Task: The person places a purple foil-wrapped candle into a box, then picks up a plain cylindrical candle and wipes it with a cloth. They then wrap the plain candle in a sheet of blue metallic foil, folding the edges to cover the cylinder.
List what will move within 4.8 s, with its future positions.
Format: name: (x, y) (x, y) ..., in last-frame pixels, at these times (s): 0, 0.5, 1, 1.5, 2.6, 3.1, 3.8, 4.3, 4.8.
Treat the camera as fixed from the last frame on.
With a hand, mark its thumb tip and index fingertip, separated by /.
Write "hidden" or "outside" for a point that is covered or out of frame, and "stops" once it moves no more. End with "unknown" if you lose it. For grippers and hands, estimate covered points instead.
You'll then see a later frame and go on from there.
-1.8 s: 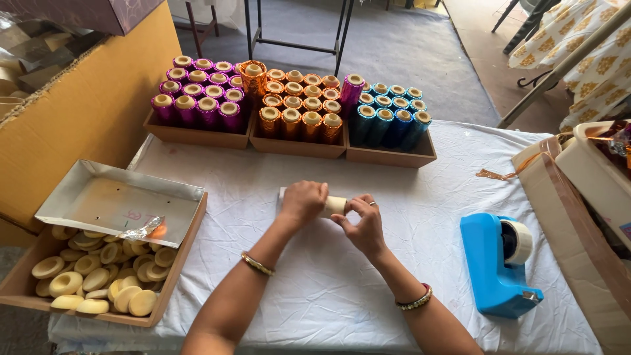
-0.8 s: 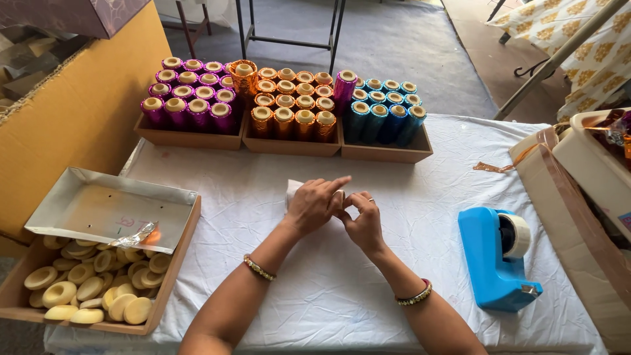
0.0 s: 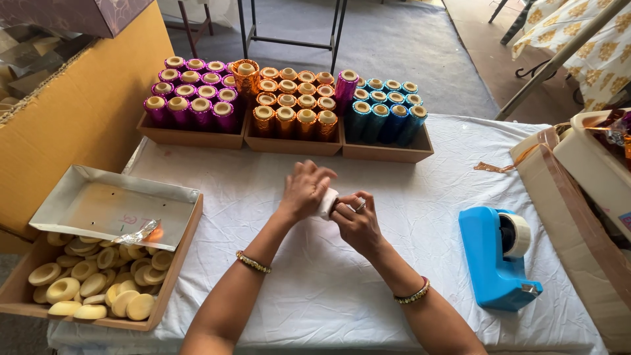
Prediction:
left hand: (328, 179)/(328, 180) (334, 182)/(329, 190) (328, 179)/(325, 193) (340, 184)/(338, 196) (324, 180)/(320, 189) (323, 177)/(323, 189) (328, 179)/(325, 194) (335, 183)/(334, 195) (326, 183)/(322, 192)
right hand: (332, 213)/(333, 214) (338, 204)/(346, 202) (333, 210)/(342, 205) (332, 213)/(336, 207) (336, 208)/(342, 206) (334, 212)/(341, 207) (329, 212)/(339, 207) (330, 213)/(332, 211) (335, 209)/(343, 205)

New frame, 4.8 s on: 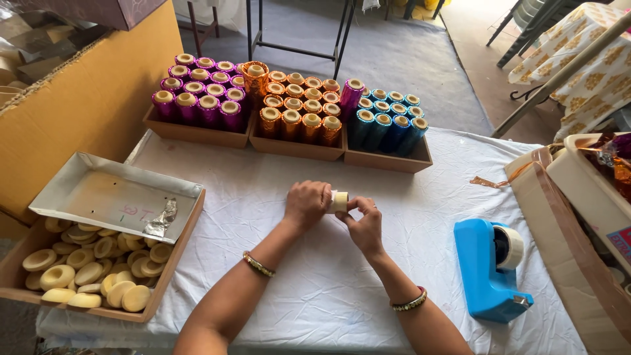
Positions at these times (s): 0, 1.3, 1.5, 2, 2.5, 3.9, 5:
small white cloth: (320, 199) (316, 197) (322, 201) (314, 195) (324, 196) (312, 196) (301, 198)
left hand: (329, 185)/(324, 195) (325, 183)/(322, 193) (335, 187)/(329, 200) (322, 180)/(319, 193) (335, 184)/(329, 196) (344, 190)/(338, 202) (328, 188)/(323, 197)

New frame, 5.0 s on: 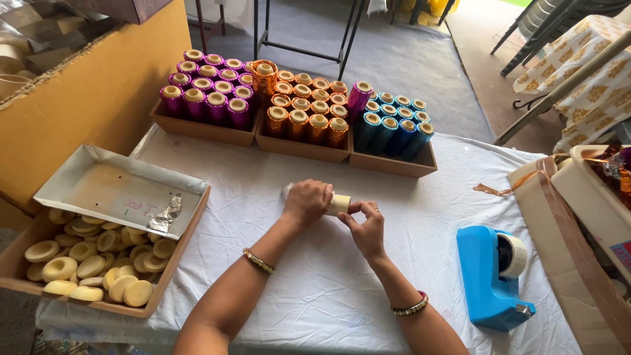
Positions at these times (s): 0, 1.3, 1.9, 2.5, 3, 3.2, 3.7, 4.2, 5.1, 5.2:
plain cream cylindrical candle: (332, 203) (329, 203) (328, 205) (337, 203) (355, 204) (355, 207) (359, 205) (346, 215) (359, 204) (363, 202)
small white cloth: (304, 195) (321, 198) (326, 202) (317, 187) (336, 207) (332, 210) (336, 207) (324, 197) (330, 205) (335, 215)
left hand: (331, 186)/(326, 195) (332, 182)/(328, 195) (338, 187)/(332, 200) (314, 170)/(336, 174) (335, 185)/(359, 179) (334, 184)/(362, 178) (336, 183)/(362, 177) (325, 175)/(349, 163) (333, 181)/(356, 170) (338, 188)/(362, 176)
right hand: (338, 215)/(345, 210) (335, 215)/(340, 215) (331, 220)/(339, 219) (335, 216)/(351, 214) (340, 215)/(372, 196) (343, 216)/(362, 190) (339, 209)/(359, 192) (330, 223)/(347, 200) (339, 212)/(358, 191) (343, 209)/(364, 189)

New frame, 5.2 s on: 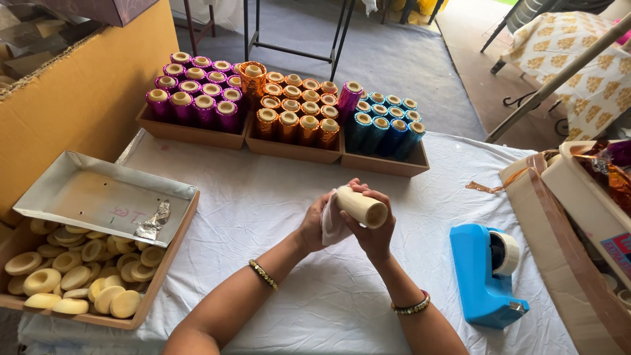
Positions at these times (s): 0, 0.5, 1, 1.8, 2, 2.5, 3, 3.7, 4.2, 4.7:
plain cream cylindrical candle: (361, 206) (350, 215) (356, 213) (350, 216) (348, 214) (350, 217) (357, 212) (364, 210) (352, 215) (347, 223)
small white cloth: (332, 219) (324, 202) (332, 218) (326, 206) (323, 199) (326, 207) (333, 226) (336, 223) (325, 204) (325, 207)
left hand: (335, 191)/(359, 180) (325, 179)/(350, 168) (335, 189)/(363, 184) (329, 180)/(355, 171) (322, 177)/(346, 165) (331, 182)/(358, 173) (339, 190)/(365, 185) (341, 194)/(365, 186) (326, 182)/(349, 171) (328, 184)/(354, 174)
right hand: (340, 212)/(361, 193) (332, 221)/(351, 200) (336, 221)/(356, 199) (332, 224)/(349, 200) (331, 221)/(347, 199) (334, 225)/(352, 200) (337, 219)/(359, 198) (345, 214)/(365, 195) (332, 222)/(349, 201) (329, 231)/(347, 207)

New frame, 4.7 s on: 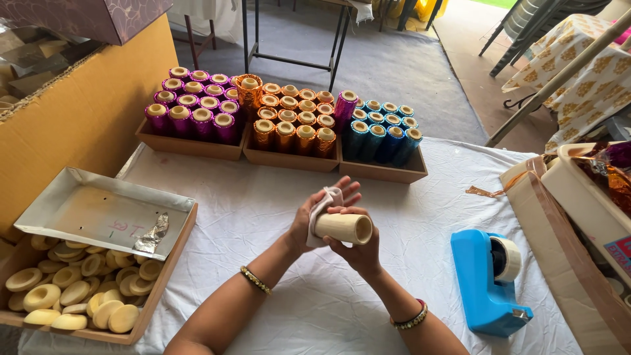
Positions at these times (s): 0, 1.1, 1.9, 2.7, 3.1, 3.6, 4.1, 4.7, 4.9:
plain cream cylindrical candle: (343, 228) (358, 210) (347, 223) (346, 224) (360, 211) (345, 221) (344, 221) (333, 218) (336, 215)
small white cloth: (321, 213) (335, 225) (324, 223) (322, 214) (332, 227) (317, 208) (318, 213) (335, 196) (335, 195)
left hand: (323, 190)/(349, 179) (336, 192)/(361, 183) (330, 191)/(356, 182) (327, 188)/(351, 177) (332, 196)/(358, 190) (318, 183)/(342, 172) (324, 186)/(350, 177) (331, 191)/(326, 189) (338, 199)/(335, 194)
right hand: (326, 237)/(342, 212) (338, 216)/(357, 195) (328, 232)/(346, 208) (328, 233)/(344, 210) (338, 218)/(358, 197) (325, 228)/(343, 205) (325, 229)/(343, 205) (325, 231)/(335, 205) (326, 226)/(339, 202)

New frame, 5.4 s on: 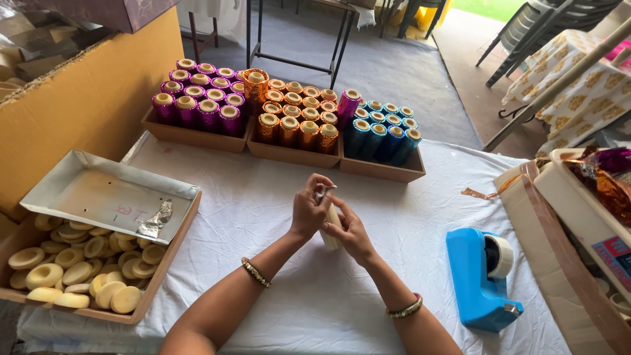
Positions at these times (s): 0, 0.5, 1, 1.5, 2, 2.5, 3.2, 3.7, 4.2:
small white cloth: (321, 194) (313, 188) (315, 192) (316, 191) (316, 192) (313, 190) (311, 190) stops
left hand: (332, 189)/(328, 186) (319, 181)/(319, 178) (325, 185)/(326, 184) (327, 185)/(330, 185) (326, 185)/(330, 187) (322, 182)/(327, 184) (319, 183)/(325, 183) stops

